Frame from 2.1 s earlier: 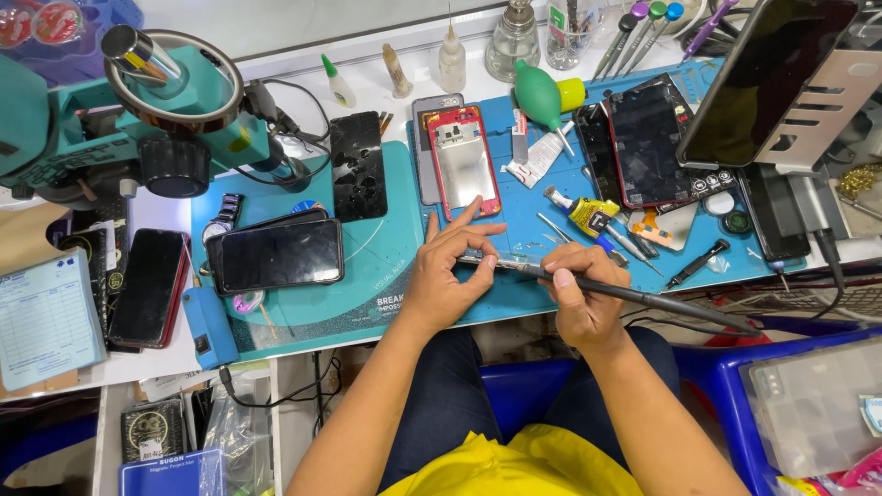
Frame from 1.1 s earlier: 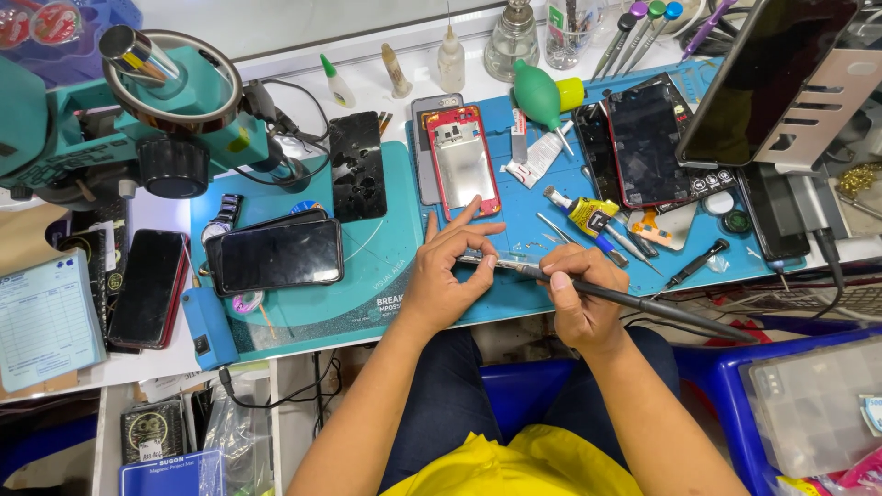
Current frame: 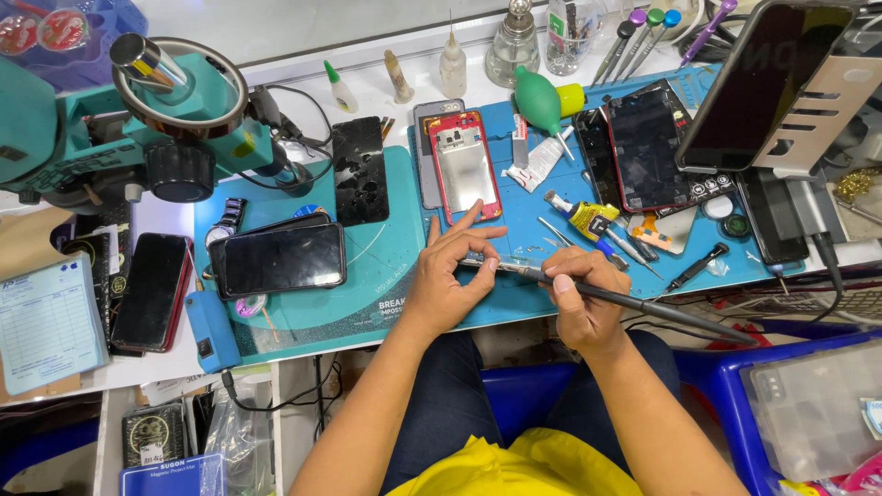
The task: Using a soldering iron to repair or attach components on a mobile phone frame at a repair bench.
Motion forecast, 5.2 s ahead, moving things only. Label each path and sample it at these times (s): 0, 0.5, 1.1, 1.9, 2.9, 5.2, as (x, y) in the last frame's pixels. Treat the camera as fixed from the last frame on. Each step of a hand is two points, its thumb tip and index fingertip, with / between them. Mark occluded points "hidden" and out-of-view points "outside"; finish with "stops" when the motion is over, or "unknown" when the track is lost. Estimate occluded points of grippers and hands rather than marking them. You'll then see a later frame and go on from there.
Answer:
right hand: (560, 269)/(548, 276) (560, 268)/(547, 274) (560, 268)/(546, 273) (559, 267)/(547, 274) (582, 259)/(572, 267) unknown

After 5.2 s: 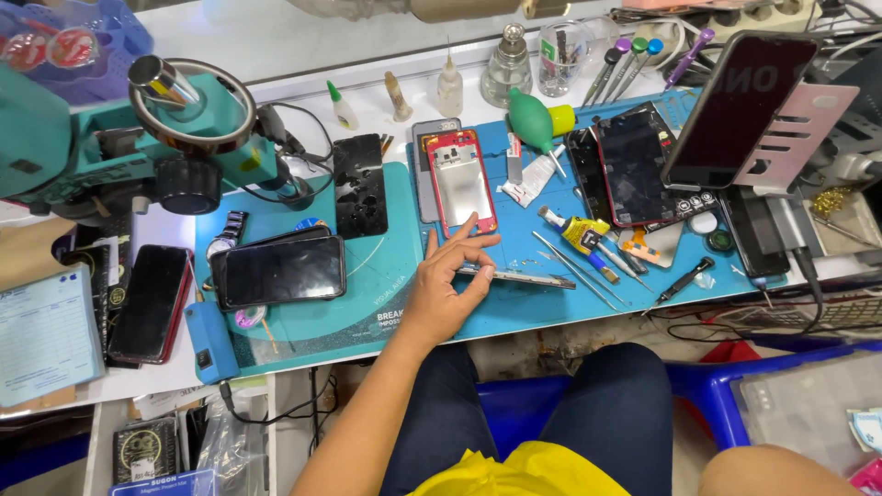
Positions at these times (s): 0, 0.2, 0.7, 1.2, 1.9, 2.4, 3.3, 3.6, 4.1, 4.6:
small brown flux bottle: (395, 98) (395, 98) (395, 98) (454, 161) (521, 254) (516, 257) (513, 261) (513, 262) (521, 242) (397, 97)

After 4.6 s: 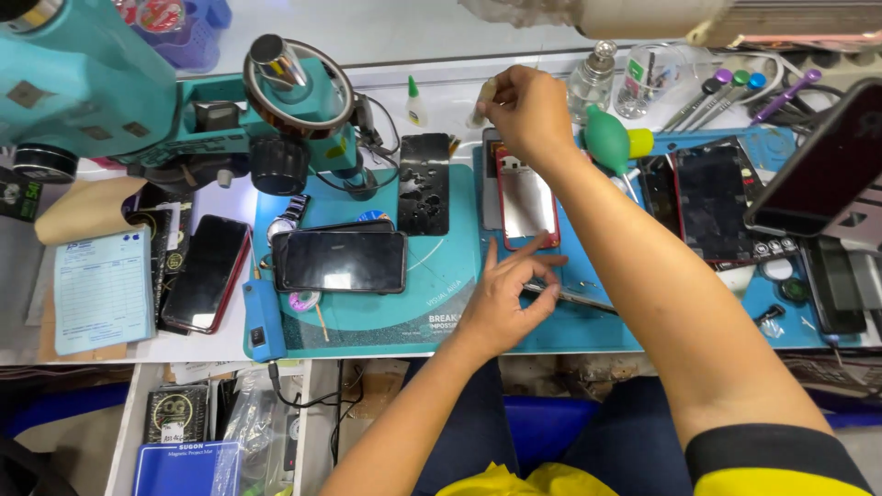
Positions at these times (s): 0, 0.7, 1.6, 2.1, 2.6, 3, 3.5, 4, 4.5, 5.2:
black corded soldering iron: hidden hidden hidden hidden hidden (699, 316) (683, 312) (683, 311) (681, 314) (680, 319)
thin silver phone frame: (572, 298) (576, 297) (588, 305) (591, 305) (588, 302) (584, 299) (579, 292) stops
left hand: (557, 287)/(550, 291) (558, 287)/(551, 290) (565, 291)/(560, 299) (566, 292)/(560, 299) (561, 289)/(557, 296) (567, 289)/(563, 294) (569, 284)/(564, 290) stops
right hand: (486, 109)/(490, 103) (477, 134)/(490, 112) unknown

